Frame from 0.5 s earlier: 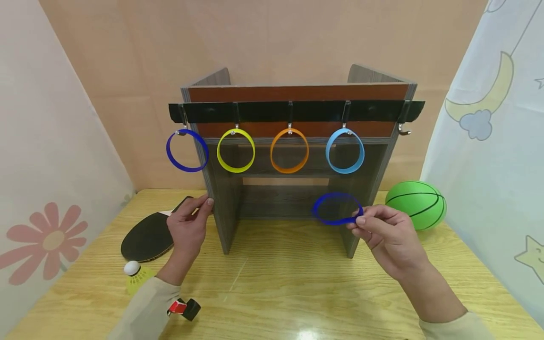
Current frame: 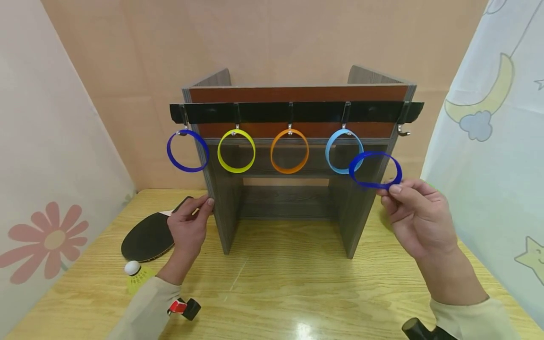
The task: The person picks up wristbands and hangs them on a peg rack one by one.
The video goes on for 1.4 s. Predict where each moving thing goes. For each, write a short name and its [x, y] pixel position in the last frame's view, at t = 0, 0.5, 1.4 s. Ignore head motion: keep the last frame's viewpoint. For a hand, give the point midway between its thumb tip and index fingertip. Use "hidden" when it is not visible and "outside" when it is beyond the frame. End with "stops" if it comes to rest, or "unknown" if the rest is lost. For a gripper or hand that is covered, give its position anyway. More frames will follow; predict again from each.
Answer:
dark blue wristband: [376, 170] [405, 140] [398, 149]
right hand: [402, 189] [424, 164] [415, 169]

